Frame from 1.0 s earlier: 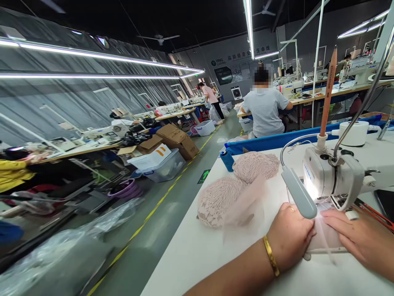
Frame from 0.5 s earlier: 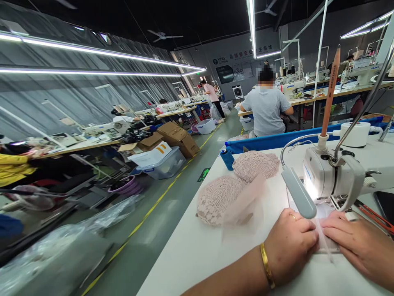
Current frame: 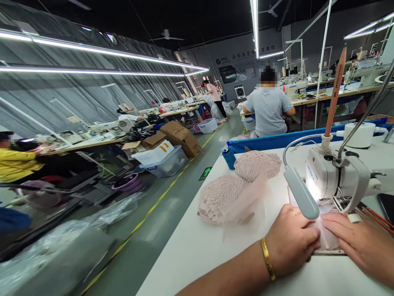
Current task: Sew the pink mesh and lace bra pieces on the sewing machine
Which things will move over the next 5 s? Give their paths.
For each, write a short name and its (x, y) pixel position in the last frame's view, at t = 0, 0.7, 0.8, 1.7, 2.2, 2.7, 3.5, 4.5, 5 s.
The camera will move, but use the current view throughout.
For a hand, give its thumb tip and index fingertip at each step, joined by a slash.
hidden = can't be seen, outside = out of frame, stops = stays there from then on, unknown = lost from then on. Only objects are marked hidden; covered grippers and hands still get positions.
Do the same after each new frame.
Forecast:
sheer pink mesh piece: (325, 232) (321, 226) (321, 225) (312, 214) (310, 242) (319, 243) (318, 239) (316, 239) (320, 235)
left hand: (319, 242)/(315, 238) (316, 245)/(316, 248) (315, 241)/(316, 244) (316, 233)/(305, 211) (315, 268)/(302, 251) (307, 236)/(305, 244) (308, 238)/(319, 231) (307, 234)/(318, 235) (305, 237)/(320, 238)
right hand: (341, 230)/(321, 226) (339, 239)/(323, 238) (341, 234)/(323, 232) (339, 229)/(318, 216) (324, 285)/(305, 276) (330, 279)/(319, 242) (321, 235)/(317, 246) (320, 236)/(314, 245) (323, 236)/(316, 228)

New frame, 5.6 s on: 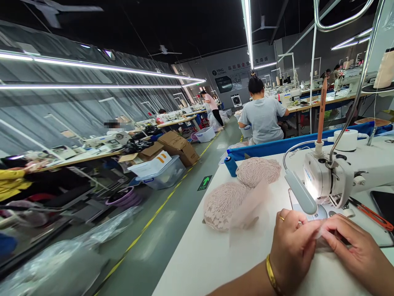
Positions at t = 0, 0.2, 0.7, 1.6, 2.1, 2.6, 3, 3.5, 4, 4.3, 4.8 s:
sheer pink mesh piece: (319, 233) (319, 232) (319, 233) (319, 238) outside (325, 234) (324, 234) (326, 232) (323, 232) (328, 224) (328, 224)
left hand: (307, 232)/(321, 226) (307, 228)/(320, 226) (307, 229)/(318, 232) (313, 241)/(324, 232) outside (326, 243)/(321, 248) (324, 239)/(319, 241) (323, 238)/(317, 232) (319, 234)/(319, 228) (315, 237)/(323, 223) (320, 227)/(317, 231)

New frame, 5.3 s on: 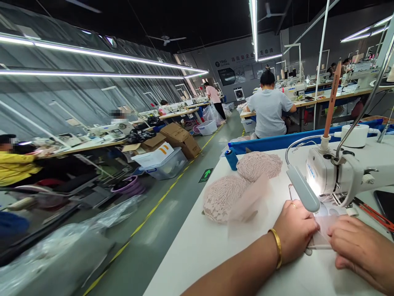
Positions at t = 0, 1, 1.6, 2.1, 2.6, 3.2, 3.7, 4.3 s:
sheer pink mesh piece: (324, 227) (321, 232) (319, 232) (317, 230) (317, 224) (319, 225) (319, 225) (317, 220)
left hand: (315, 228)/(318, 232) (313, 228)/(314, 232) (312, 228)/(314, 231) (310, 221)/(312, 223) (317, 239)/(303, 228) (310, 242)/(306, 244) (317, 241)/(316, 240) (314, 237)/(317, 234)
right hand: (333, 260)/(335, 261) (332, 249)/(326, 242) (330, 240)/(321, 238) (330, 232)/(321, 224) (338, 233)/(324, 221) (340, 237)/(321, 235) (341, 234)/(322, 231) (338, 227)/(319, 221)

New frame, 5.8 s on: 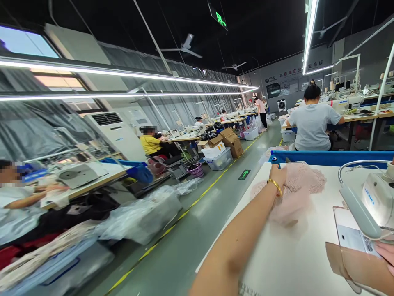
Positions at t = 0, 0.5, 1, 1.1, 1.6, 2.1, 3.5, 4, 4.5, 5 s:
sheer pink mesh piece: (291, 210) (296, 211) (338, 278) (342, 279) (379, 275) (373, 270) (374, 266) stops
left hand: (288, 161)/(284, 160) (295, 216)/(293, 221) (320, 250)/(316, 254) (317, 244)/(321, 256) (382, 274)/(363, 263) (377, 269)/(363, 258) (381, 269)/(369, 264) (383, 268)/(372, 266) (384, 269)/(374, 268) (387, 270)/(368, 257)

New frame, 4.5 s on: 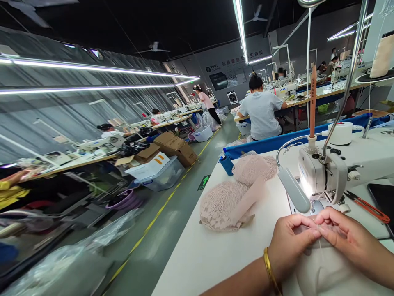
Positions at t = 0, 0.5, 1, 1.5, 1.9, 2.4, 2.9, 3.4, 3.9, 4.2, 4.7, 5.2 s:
sheer pink mesh piece: (319, 234) (319, 234) (320, 235) (329, 252) (319, 233) (319, 228) (318, 227) (318, 228) (319, 226) stops
left hand: (324, 233)/(319, 234) (326, 233)/(314, 226) (324, 232)/(316, 234) (334, 259)/(318, 266) (315, 242)/(313, 226) (317, 235)/(320, 238) (316, 231)/(315, 219) (316, 226)/(314, 228) (315, 222)/(317, 228) (313, 227)/(319, 231) (313, 227)/(317, 227) (316, 228)/(317, 222)
right hand: (319, 226)/(318, 233) (319, 223)/(321, 236) (319, 222)/(321, 235) (329, 243)/(340, 262) (318, 216)/(324, 227) (318, 216)/(322, 225) (318, 217)/(321, 227) (319, 219)/(321, 231) (317, 215)/(320, 220) (322, 215)/(319, 215) (328, 218)/(317, 214) (327, 214)/(316, 208)

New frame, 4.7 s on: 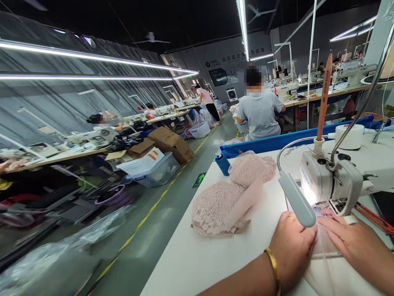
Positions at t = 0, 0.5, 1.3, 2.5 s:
sheer pink mesh piece: (322, 235) (322, 235) (328, 224) (323, 241)
right hand: (329, 226)/(317, 221) (329, 222)/(316, 214) (335, 221)/(329, 228) (333, 258)/(330, 257)

